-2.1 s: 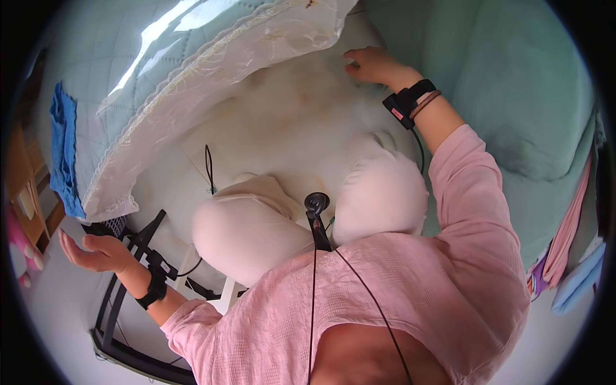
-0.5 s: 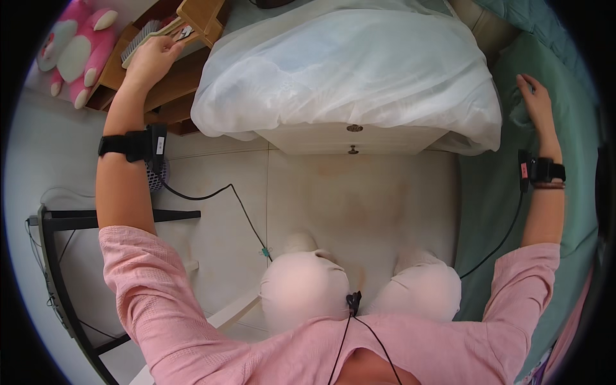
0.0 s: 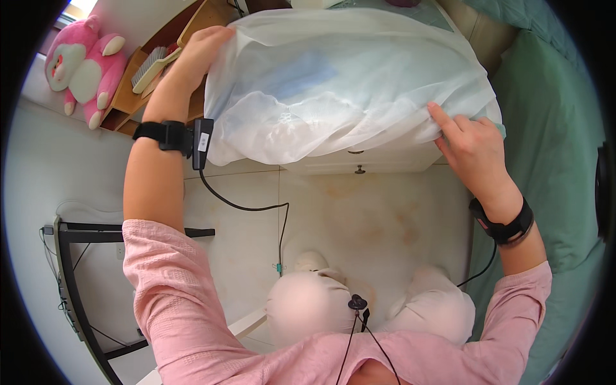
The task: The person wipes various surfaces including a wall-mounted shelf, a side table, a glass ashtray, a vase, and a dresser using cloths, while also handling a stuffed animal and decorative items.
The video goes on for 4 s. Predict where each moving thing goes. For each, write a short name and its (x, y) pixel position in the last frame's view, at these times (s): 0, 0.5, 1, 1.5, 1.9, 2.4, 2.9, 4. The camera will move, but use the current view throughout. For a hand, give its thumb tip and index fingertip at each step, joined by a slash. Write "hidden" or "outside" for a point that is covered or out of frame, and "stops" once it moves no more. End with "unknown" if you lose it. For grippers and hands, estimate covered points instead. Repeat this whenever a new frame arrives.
blue cloth: (296, 75) (230, 31) (323, 206) (336, 152) (347, 159) (363, 251) (348, 265) (380, 262)
green cloth: (499, 131) (458, 130) (467, 121) (452, 157) (400, 160) (489, 124) (456, 198) (445, 156)
quilted cover with white sheer skirt: (346, 82) (335, 91) (345, 83) stops
large white drawer with lavender interior: (356, 154) (356, 154) (356, 154) (356, 178) (355, 197) (354, 218) (344, 239) (357, 237)
left hand: (234, 33)/(239, 40) (197, 29)/(198, 31) (312, 189)/(303, 186) (292, 140)/(288, 129) (339, 126)/(342, 139) (368, 223)/(369, 226) (354, 246)/(362, 247) (373, 239)/(380, 244)
right hand: (444, 137)/(437, 111) (437, 79)/(445, 75) (454, 103)/(470, 70) (447, 182)/(461, 164) (396, 156)/(392, 131) (507, 96)/(487, 64) (472, 208)/(464, 178) (431, 124)/(421, 101)

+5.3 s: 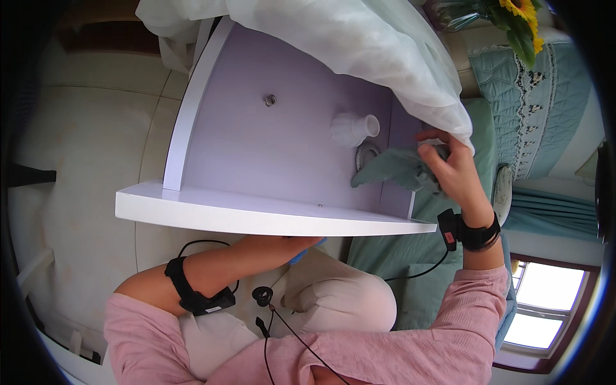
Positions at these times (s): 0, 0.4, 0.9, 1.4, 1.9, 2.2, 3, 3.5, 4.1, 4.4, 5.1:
blue cloth: (300, 254) (301, 272) (316, 212) (189, 94) (112, 108) (131, 70) hidden (66, 43) (279, 171) (280, 133) (109, 35)
green cloth: (399, 167) (443, 161) (375, 205) (384, 201) (402, 193) (460, 207) hidden hidden hidden hidden hidden
quilted cover with white sheer skirt: (356, 43) (356, 43) (356, 43) (356, 43) (356, 43) (356, 43) (391, 18) (410, 33) (410, 33) (410, 33) (377, 25)
large white drawer with lavender interior: (298, 221) (301, 217) (300, 213) (297, 207) (322, 192) (348, 200) (348, 200) (348, 200) (345, 148) (340, 106) (336, 111)
left hand: (325, 232)/(320, 228) (300, 288)/(302, 270) (276, 250)/(285, 215) (178, 113)/(191, 109) (91, 95)/(93, 55) outside unknown
right hand: (427, 144)/(432, 122) (461, 152)/(454, 135) (372, 232)/(378, 217) (398, 228)/(409, 218) (413, 209)/(423, 204) (489, 198)/(499, 183) (476, 105)/(476, 100) (452, 104)/(445, 98) (452, 110)/(445, 104) (454, 107)/(449, 102) (464, 110)/(458, 102)

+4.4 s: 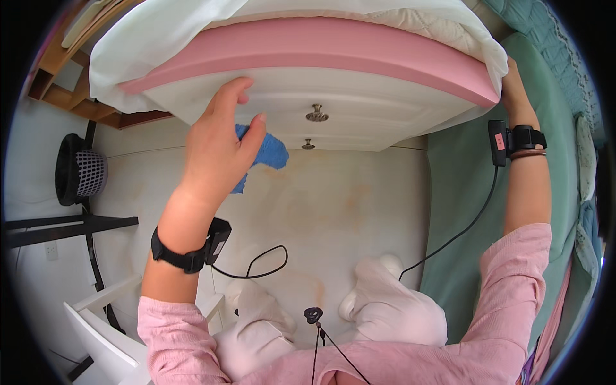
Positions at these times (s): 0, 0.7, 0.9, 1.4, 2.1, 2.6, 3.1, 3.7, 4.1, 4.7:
blue cloth: (262, 151) (125, 126) (132, 41) (143, 42) (158, 95) (269, 67) (258, 65) (190, 70) (328, 102) (218, 124)
green cloth: hidden hidden hidden hidden (517, 121) (391, 53) (321, 56) (303, 52) (392, 107) (395, 129)
quilted cover with white sheer skirt: (298, 8) (291, 18) outside outside stops
left hand: (262, 118)/(250, 86) (97, 72)/(102, 65) outside (141, 15)/(147, 18) (132, 57)/(126, 37) (248, 44)/(247, 12) (232, 49)/(231, 17) (249, 95)/(211, 74) (316, 119)/(299, 94) (261, 123)/(238, 112)
right hand: (488, 55)/(482, 52) (500, 56)/(492, 49) (515, 57)/(504, 50) (463, 64)/(454, 63) (524, 115)/(529, 95) (399, 70)/(407, 52) (339, 62)/(359, 58) (319, 73)/(327, 59) (362, 115)/(384, 88) (378, 129)/(388, 109)

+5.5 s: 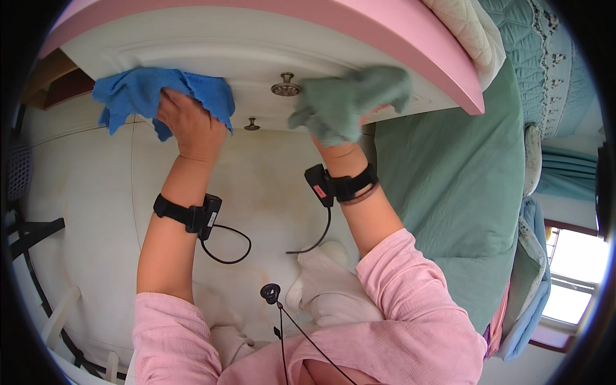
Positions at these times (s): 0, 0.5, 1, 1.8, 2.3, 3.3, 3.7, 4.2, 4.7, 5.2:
blue cloth: (164, 94) (167, 76) (149, 89) (229, 101) (201, 73) (212, 100) (230, 103) (255, 141) (248, 180) (260, 170)
green cloth: (348, 100) (402, 123) (398, 124) (287, 113) (304, 81) (322, 117) (286, 106) (339, 123) (302, 142) (140, 148)
white drawer with metal knob: (252, 119) (252, 119) (252, 119) (252, 119) (252, 119) (252, 119) (252, 119) (261, 117) (253, 131) (256, 145)
left hand: (215, 90)/(168, 77) (186, 52)/(133, 40) (193, 85)/(173, 64) (247, 121)/(248, 97) (239, 94)/(236, 73) (227, 114)/(219, 97) (241, 122)/(246, 100) (252, 126)/(253, 128) (261, 146)/(262, 154) (260, 160)/(255, 157)
right hand: (311, 101)/(321, 79) (352, 108)/(372, 98) (371, 116)/(373, 111) (283, 123)/(284, 112) (293, 99)/(296, 81) (326, 121)/(333, 105) (273, 121)/(272, 111) (330, 132)/(339, 117) (295, 162)/(297, 144) (176, 163)/(154, 144)

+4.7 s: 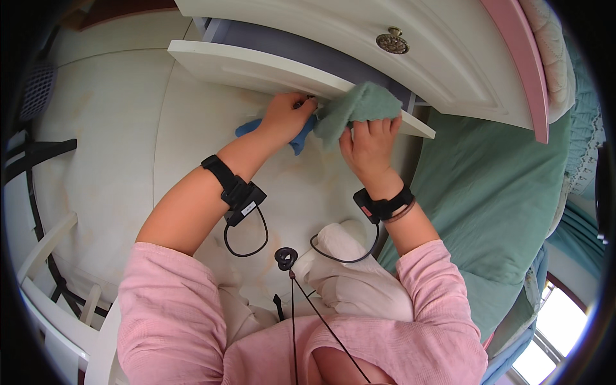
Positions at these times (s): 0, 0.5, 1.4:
blue cloth: (289, 133) (305, 125) (348, 107)
green cloth: (358, 108) (182, 68) (376, 133)
white drawer with metal knob: (306, 85) (307, 99) (275, 89)
left hand: (312, 101)/(309, 110) (308, 115)/(302, 111) (324, 113)/(341, 89)
right hand: (344, 126)/(353, 108) (220, 92)/(200, 66) (400, 137)/(400, 110)

